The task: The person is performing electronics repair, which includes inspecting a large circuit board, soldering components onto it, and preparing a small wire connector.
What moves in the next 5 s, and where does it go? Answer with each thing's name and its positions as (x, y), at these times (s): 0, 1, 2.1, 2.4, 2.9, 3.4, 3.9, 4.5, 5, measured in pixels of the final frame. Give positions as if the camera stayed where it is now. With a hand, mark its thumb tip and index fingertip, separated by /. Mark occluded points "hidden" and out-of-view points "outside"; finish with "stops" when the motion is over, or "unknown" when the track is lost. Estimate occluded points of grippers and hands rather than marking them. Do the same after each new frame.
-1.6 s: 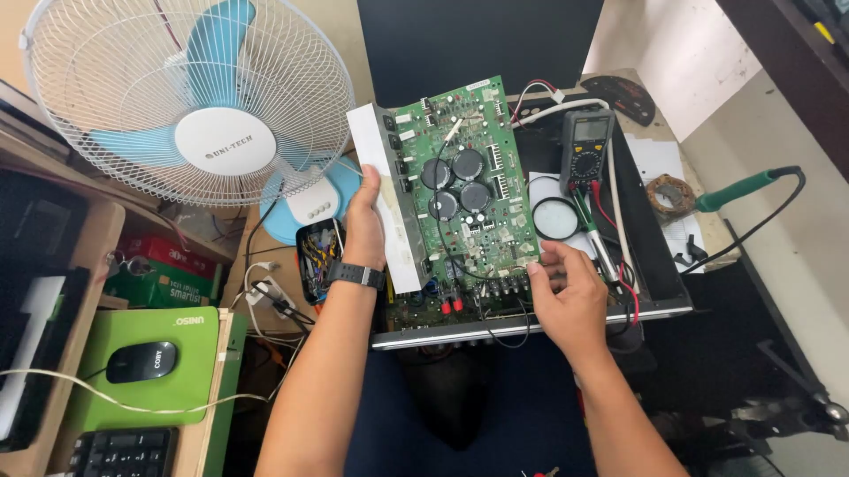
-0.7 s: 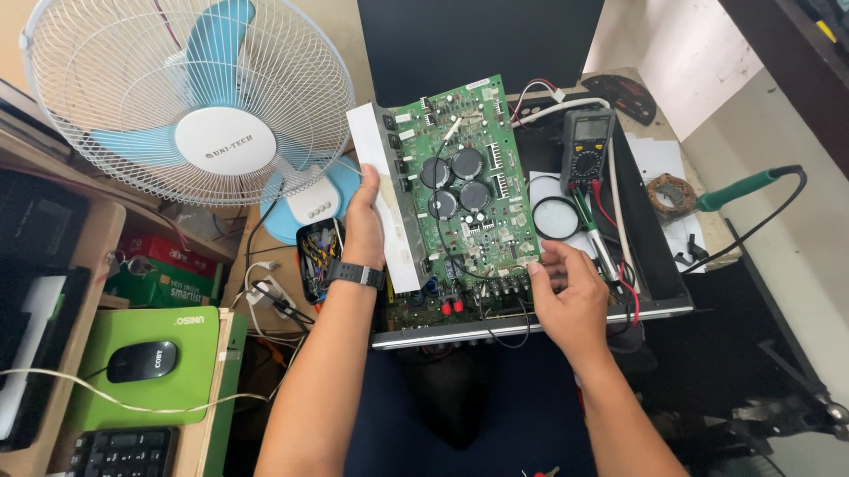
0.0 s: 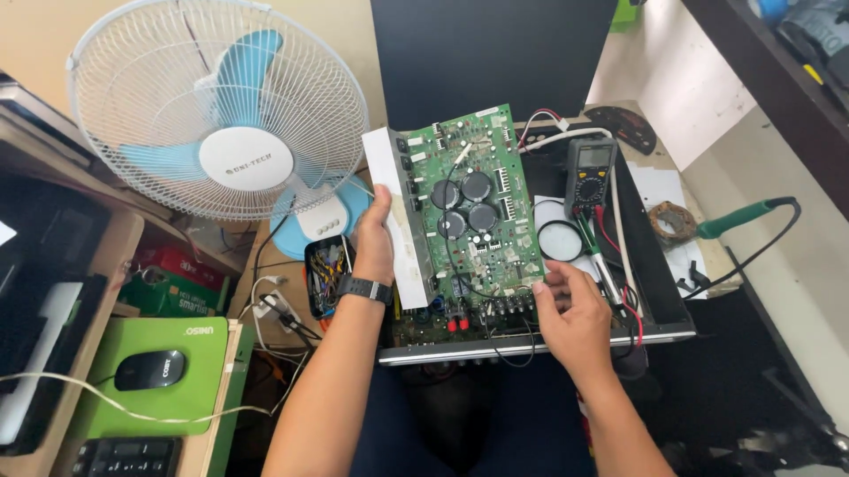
green circuit board with heatsink: (458, 215) (456, 212) (454, 212) (455, 211) (455, 211) (454, 212) (453, 212) (448, 200) (464, 160)
left hand: (402, 178)/(394, 178) (383, 184)/(404, 183) (385, 182)/(403, 182) (384, 184)/(403, 186) (387, 181)/(403, 180) (385, 182)/(403, 182) (389, 181)/(403, 179) (377, 172)/(384, 172) (373, 155)/(397, 143)
right hand: (540, 285)/(550, 265) (517, 233)/(514, 205) (511, 236)/(515, 205) (511, 236)/(516, 206) (510, 237)/(515, 206) (509, 237)/(515, 206) (509, 237)/(515, 206) (509, 237)/(519, 200) (584, 169)/(562, 162)

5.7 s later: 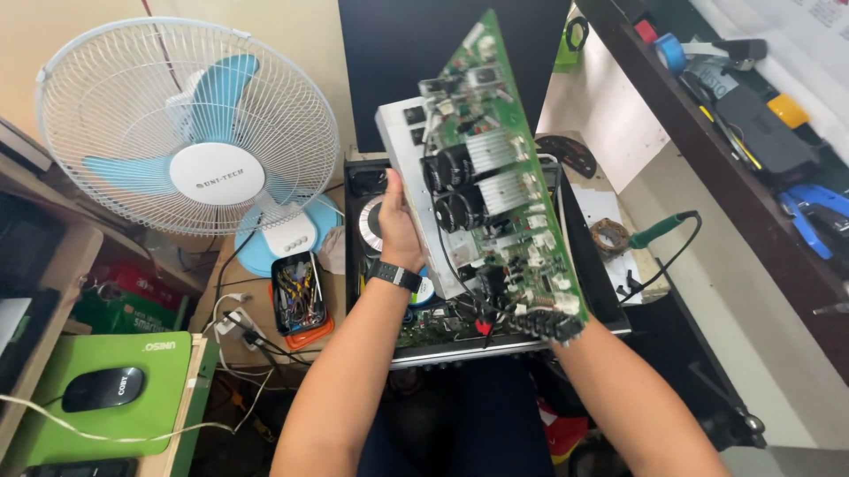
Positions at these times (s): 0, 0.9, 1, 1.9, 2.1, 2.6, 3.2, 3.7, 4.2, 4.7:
green circuit board with heatsink: (491, 192) (457, 215) (458, 211) (447, 203) (442, 202) (441, 205) (468, 244) (473, 262) (470, 269) (469, 269)
left hand: (388, 172)/(425, 165) (409, 166)/(421, 164) (360, 143)/(399, 139) (324, 114)/(371, 141) (316, 120)/(369, 142) (315, 164)/(353, 145) (371, 260)/(374, 246) (384, 285)/(388, 278) (389, 296)/(391, 286) (391, 290)/(394, 280)
right hand: (522, 207)/(494, 211) (507, 213)/(461, 219) (517, 208)/(490, 190) (529, 227)/(531, 171) (526, 225)/(534, 170) (504, 184)/(506, 143) (485, 198)/(470, 183) (481, 213)/(467, 202) (483, 222)/(463, 211) (481, 222)/(463, 212)

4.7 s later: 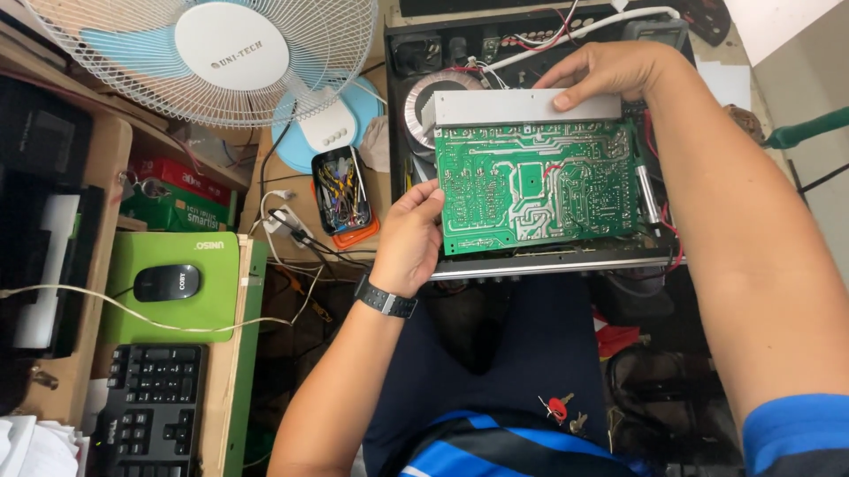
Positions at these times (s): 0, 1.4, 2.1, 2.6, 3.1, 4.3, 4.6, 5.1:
green circuit board with heatsink: (535, 170) (528, 141) (526, 137) (529, 137) (530, 142) (540, 78) (542, 98) (552, 102)
left hand: (441, 193)/(444, 181) (431, 147)/(436, 133) (431, 143)/(438, 132) (429, 134)/(437, 124) (431, 139)/(437, 130) (437, 64)/(450, 38) (419, 108)/(438, 105) (467, 190)/(456, 184)
right hand: (557, 107)/(533, 94) (560, 86)/(545, 69) (602, 87)/(606, 54) (622, 183)/(617, 168) (535, 104)/(544, 49) (567, 15)/outside (549, 41)/outside (567, 45)/outside

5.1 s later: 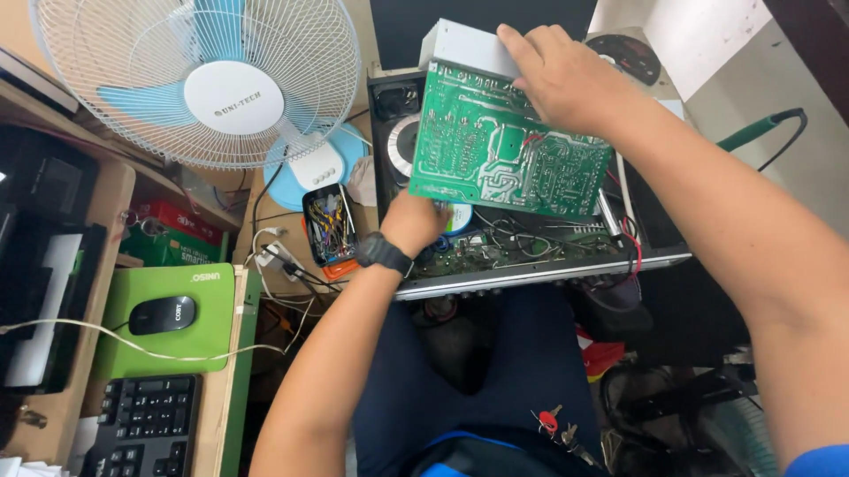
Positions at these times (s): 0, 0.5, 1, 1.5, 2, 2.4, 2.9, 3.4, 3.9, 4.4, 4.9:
green circuit board with heatsink: (512, 127) (518, 149) (502, 168) (516, 152) (506, 158) (504, 158) (509, 158) (499, 151) (498, 156) (499, 157) (497, 147)
left hand: (446, 211)/(436, 206) (388, 206)/(384, 204) (418, 204)/(410, 201) (414, 167)/(419, 163) (411, 179)/(416, 188) (412, 178)/(417, 185) (413, 174)/(417, 163) (394, 149)/(397, 139) (394, 156)/(401, 161) (400, 155)/(404, 157) (402, 153)/(407, 152)
right hand: (519, 80)/(505, 30) (518, 103)/(499, 59) (503, 128)/(483, 86) (518, 113)/(508, 72) (509, 122)/(492, 83) (506, 121)/(497, 81) (503, 119)/(497, 84) (502, 102)/(500, 67) (498, 116)/(489, 83) (496, 115)/(495, 77) (483, 119)/(467, 99)

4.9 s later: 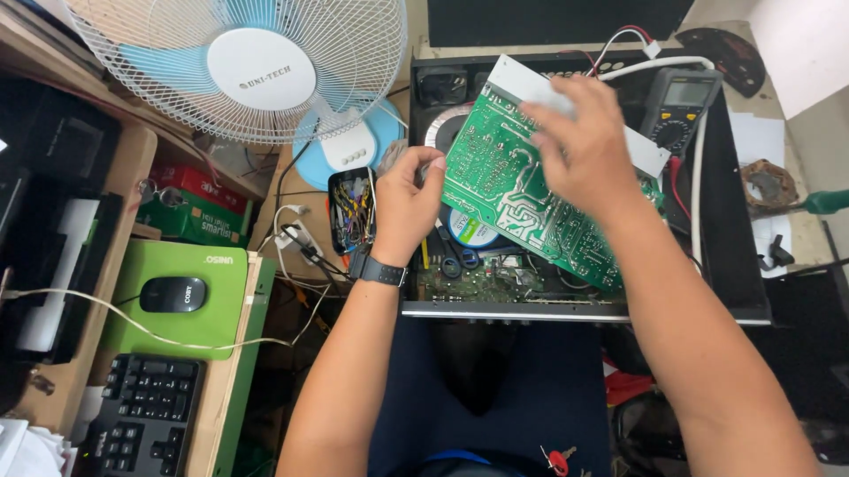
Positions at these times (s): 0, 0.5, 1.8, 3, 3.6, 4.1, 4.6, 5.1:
green-handled soldering iron: (825, 201) (825, 201) (825, 201) outside outside (831, 266) (813, 283) (623, 197)
left hand: (439, 162)/(445, 161) (440, 166)/(445, 158) (439, 165)/(443, 159) (446, 177)/(446, 168) (488, 228)/(493, 228) (488, 238)/(491, 236) (490, 239)/(490, 235) (432, 174)/(429, 181)
right hand: (539, 132)/(525, 108) (505, 151)/(476, 137) (535, 155)/(480, 139) (829, 185)/outside outside (816, 274)/(838, 264) outside (641, 198)/(658, 197)

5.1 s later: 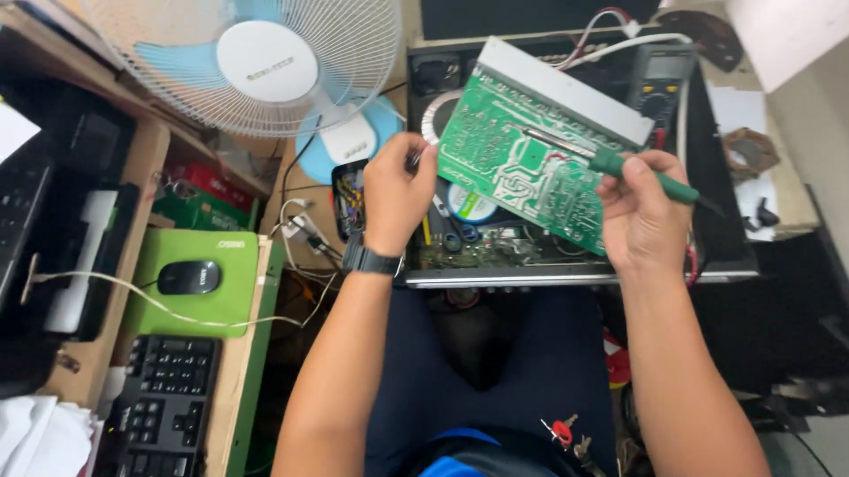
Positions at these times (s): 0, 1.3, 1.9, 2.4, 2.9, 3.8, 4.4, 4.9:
green-handled soldering iron: (610, 163) (581, 116) (585, 123) (573, 120) stops
left hand: (429, 148)/(427, 156) (448, 121)/(448, 130) (447, 119)/(446, 134) (454, 119)/(450, 133) stops
right hand: (627, 162)/(644, 161) (602, 113)/(606, 116) (606, 113)/(603, 115) (593, 118)/(602, 118) (591, 116)/(598, 116) (591, 117)/(597, 117) (590, 117)/(596, 117) (588, 126)/(597, 117)

